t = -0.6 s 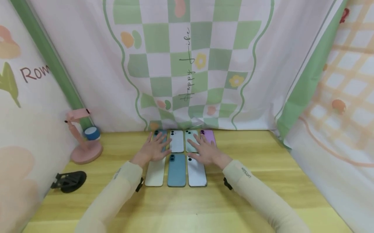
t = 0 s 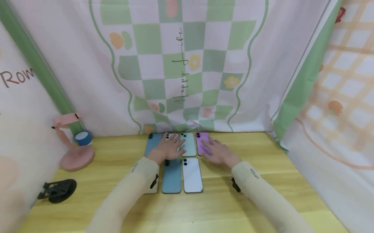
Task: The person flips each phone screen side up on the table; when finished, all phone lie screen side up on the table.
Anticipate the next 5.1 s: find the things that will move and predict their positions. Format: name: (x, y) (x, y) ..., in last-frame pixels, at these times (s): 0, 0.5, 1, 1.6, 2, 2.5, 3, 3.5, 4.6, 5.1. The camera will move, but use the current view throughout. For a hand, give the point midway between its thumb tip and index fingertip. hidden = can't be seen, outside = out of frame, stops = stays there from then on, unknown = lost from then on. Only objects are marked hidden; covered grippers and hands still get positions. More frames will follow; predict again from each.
left hand: (193, 144) (202, 135) (205, 138) (208, 138) (208, 138) (207, 135) (207, 133) (205, 134) (208, 131) (214, 130)
right hand: (208, 146) (210, 149) (210, 152) (211, 151) (211, 150) (212, 150) (211, 150) (212, 149) (214, 140) (218, 141)

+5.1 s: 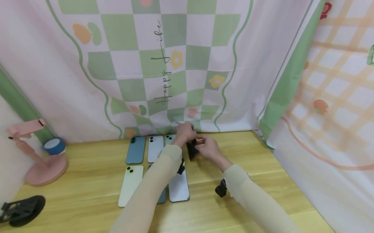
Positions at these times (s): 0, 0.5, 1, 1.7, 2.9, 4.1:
left hand: (201, 131) (203, 143) unknown
right hand: (204, 142) (211, 145) (209, 145) (204, 142) (180, 154) (180, 152)

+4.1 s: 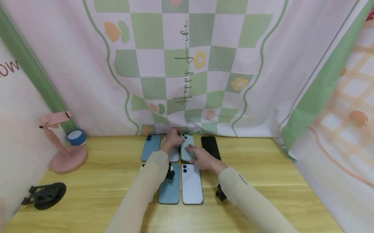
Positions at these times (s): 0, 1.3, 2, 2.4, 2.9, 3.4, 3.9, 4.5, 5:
white phone: (173, 154) (173, 154) (173, 154) (173, 154) (173, 154) (173, 154) (165, 148) (169, 148) (168, 148)
left hand: (190, 136) (202, 131) (201, 146) (200, 148) (197, 145) (177, 143) (177, 142) (175, 135) (175, 136)
right hand: (195, 154) (204, 144) (206, 149) (204, 149) (200, 148) (179, 153) stops

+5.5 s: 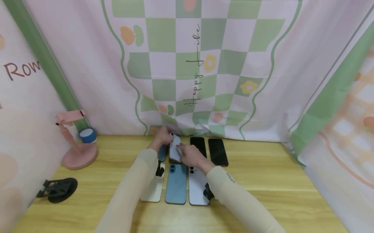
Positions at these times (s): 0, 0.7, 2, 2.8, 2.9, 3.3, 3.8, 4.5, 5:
blue phone: (161, 153) (161, 153) (161, 153) (161, 153) (161, 153) (161, 153) (151, 145) stops
left hand: (180, 136) (190, 134) (186, 148) (185, 147) (183, 146) (167, 142) (165, 141) (164, 139) (163, 136)
right hand: (186, 151) (191, 143) (191, 149) (187, 150) (186, 148) (172, 150) (169, 152) (167, 157) (167, 157)

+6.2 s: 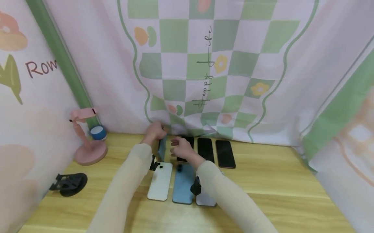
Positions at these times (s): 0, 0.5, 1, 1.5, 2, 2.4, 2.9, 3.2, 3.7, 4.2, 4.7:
pale lavender-white phone: (205, 196) (205, 196) (205, 196) (205, 196) (205, 196) (205, 196) (205, 196) (205, 196) (205, 196) (215, 191) (215, 191)
left hand: (171, 133) (177, 133) (178, 138) (176, 145) (174, 146) (174, 146) (190, 148) (207, 165) (209, 173) (210, 174) (210, 169)
right hand: (179, 145) (177, 145) (179, 148) (179, 148) (175, 148) (175, 149) (194, 152) (210, 165) (214, 194) stops

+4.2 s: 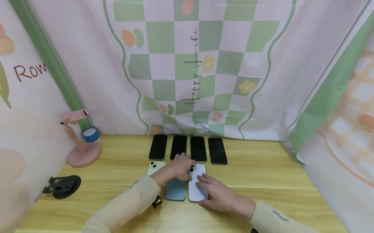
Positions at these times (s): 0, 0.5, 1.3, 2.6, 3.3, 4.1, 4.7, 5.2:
pale lavender-white phone: (198, 183) (197, 182) (196, 180) (202, 183) (203, 183) (201, 184) (203, 177) (203, 177)
left hand: (202, 171) (202, 166) (201, 164) (214, 165) (212, 182) (200, 174) (183, 171) (183, 170)
right hand: (205, 193) (204, 191) (203, 188) (217, 182) (217, 184) (204, 177) (182, 189) (181, 192)

